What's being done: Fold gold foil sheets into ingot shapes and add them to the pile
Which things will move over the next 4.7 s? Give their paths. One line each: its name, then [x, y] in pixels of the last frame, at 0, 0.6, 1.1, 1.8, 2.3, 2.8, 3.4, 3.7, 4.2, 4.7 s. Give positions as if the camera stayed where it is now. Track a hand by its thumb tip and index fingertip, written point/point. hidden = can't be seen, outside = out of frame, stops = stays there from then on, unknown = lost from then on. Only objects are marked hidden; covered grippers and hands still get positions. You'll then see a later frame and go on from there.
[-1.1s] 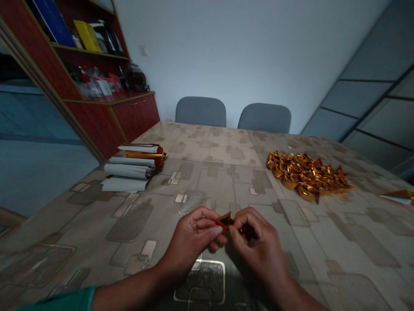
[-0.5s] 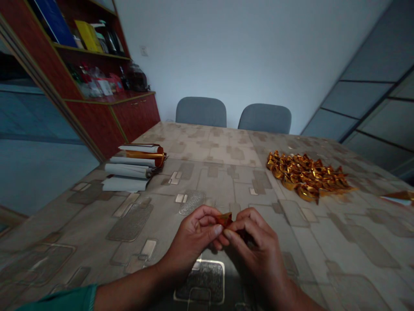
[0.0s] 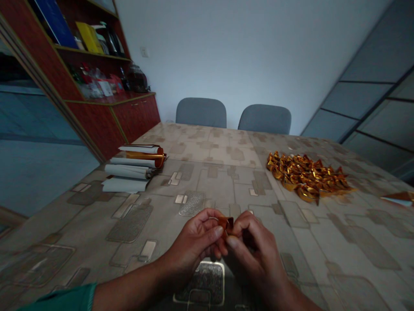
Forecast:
folded gold foil ingot: [226, 225] [225, 239] [225, 246] [228, 246] [225, 244] [224, 245] [224, 247] [224, 246] [227, 235] [227, 231]
left hand: [227, 227]/[223, 220] [222, 231]/[216, 230] [223, 236]/[215, 231] [225, 237]/[221, 234] [222, 234]/[225, 222] [224, 236]/[225, 226] [224, 236]/[223, 229] [225, 237]/[229, 227] [223, 232]/[224, 221] [223, 230]/[217, 222]
right hand: [231, 230]/[236, 240] [232, 222]/[227, 237] [230, 229]/[226, 244] [230, 234]/[223, 242] [229, 238]/[224, 244] [228, 246]/[230, 240] [228, 247]/[231, 230] [226, 245]/[234, 236] [232, 236]/[231, 241] [231, 247]/[225, 239]

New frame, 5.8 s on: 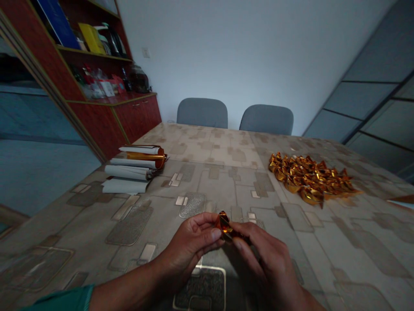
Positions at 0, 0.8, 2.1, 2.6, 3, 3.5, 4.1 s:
folded gold foil ingot: [226, 226] [225, 226] [224, 258] [225, 259] [224, 251] stops
left hand: [224, 232]/[223, 221] [222, 230]/[225, 217] [224, 248]/[227, 214] [223, 248]/[227, 220] [224, 241]/[227, 223] [227, 242]/[228, 233] [230, 239]/[229, 232]
right hand: [235, 242]/[225, 233] [233, 243]/[223, 230] [234, 249]/[230, 251] [234, 246]/[224, 252] [231, 236]/[225, 244] [227, 240]/[224, 249] [226, 242]/[222, 252]

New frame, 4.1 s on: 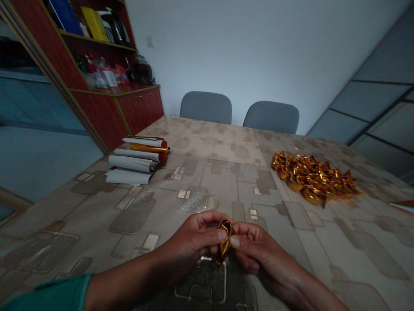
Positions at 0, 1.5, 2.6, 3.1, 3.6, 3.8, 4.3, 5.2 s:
folded gold foil ingot: [224, 242] [230, 225] [222, 233] [223, 242] [227, 239] [233, 234] [228, 242] [230, 220]
left hand: [233, 233]/[232, 226] [237, 253]/[237, 209] [237, 255]/[239, 246] [235, 262]/[236, 239] [231, 262]/[235, 231] [225, 249]/[241, 224] [229, 245]/[239, 216] [229, 227]/[223, 215]
right hand: [229, 235]/[224, 245] [239, 225]/[232, 232] [230, 233]/[229, 238] [222, 252]/[227, 243] [223, 248]/[229, 242] [230, 238]/[234, 234] [232, 240]/[219, 224] [237, 228]/[238, 233]

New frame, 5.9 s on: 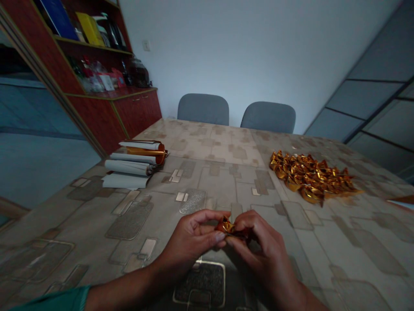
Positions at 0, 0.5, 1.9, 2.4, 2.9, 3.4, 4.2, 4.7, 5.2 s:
folded gold foil ingot: [230, 228] [233, 231] [229, 244] [234, 251] [232, 242] [233, 255] [227, 251] stops
left hand: [229, 235]/[226, 221] [226, 232]/[221, 221] [228, 234]/[233, 230] [229, 244]/[233, 236] [227, 234]/[227, 225] [225, 245]/[229, 236] [228, 244]/[231, 234] [231, 249]/[233, 240] [230, 239]/[233, 237]
right hand: [230, 235]/[235, 240] [227, 239]/[235, 241] [234, 235]/[236, 235] [227, 240]/[234, 232] [237, 227]/[235, 239] [235, 239]/[241, 255] [234, 236]/[234, 250] [229, 246]/[231, 251] [227, 242]/[230, 252]

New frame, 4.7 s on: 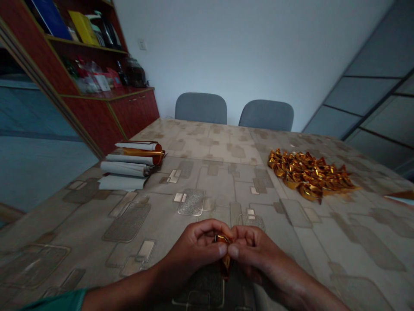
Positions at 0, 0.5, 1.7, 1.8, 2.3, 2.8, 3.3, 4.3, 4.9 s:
folded gold foil ingot: [224, 255] [225, 253] [226, 250] [226, 251] [224, 255] [224, 252] [227, 245] [219, 217] [224, 221]
left hand: [229, 250]/[232, 240] [229, 239]/[232, 237] [229, 241]/[230, 233] [229, 243]/[231, 235] [228, 246]/[228, 241] [228, 238]/[231, 239] [225, 232]/[232, 230] [223, 222]/[220, 213] [224, 224]/[221, 220]
right hand: [227, 247]/[229, 251] [225, 242]/[229, 252] [229, 236]/[232, 246] [228, 239]/[232, 248] [231, 243]/[236, 252] [230, 242]/[233, 248] [232, 236]/[234, 242] [231, 237]/[228, 223] [234, 232]/[226, 228]

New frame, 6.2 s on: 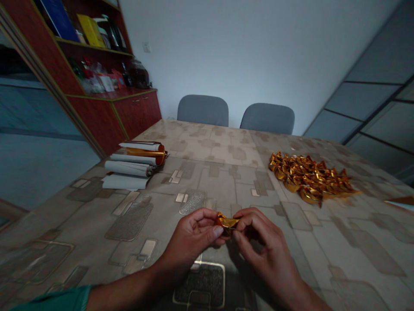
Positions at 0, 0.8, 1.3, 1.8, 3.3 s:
folded gold foil ingot: [228, 223] [229, 225] [229, 226] [232, 227] [237, 239]
left hand: [226, 227]/[220, 222] [229, 231]/[220, 224] [229, 232]/[222, 226] [228, 235]/[222, 227] [228, 241]/[230, 238]
right hand: [238, 231]/[238, 239] [238, 232]/[239, 244] [230, 235]/[235, 244] [232, 235]/[234, 230] [239, 239]/[238, 240]

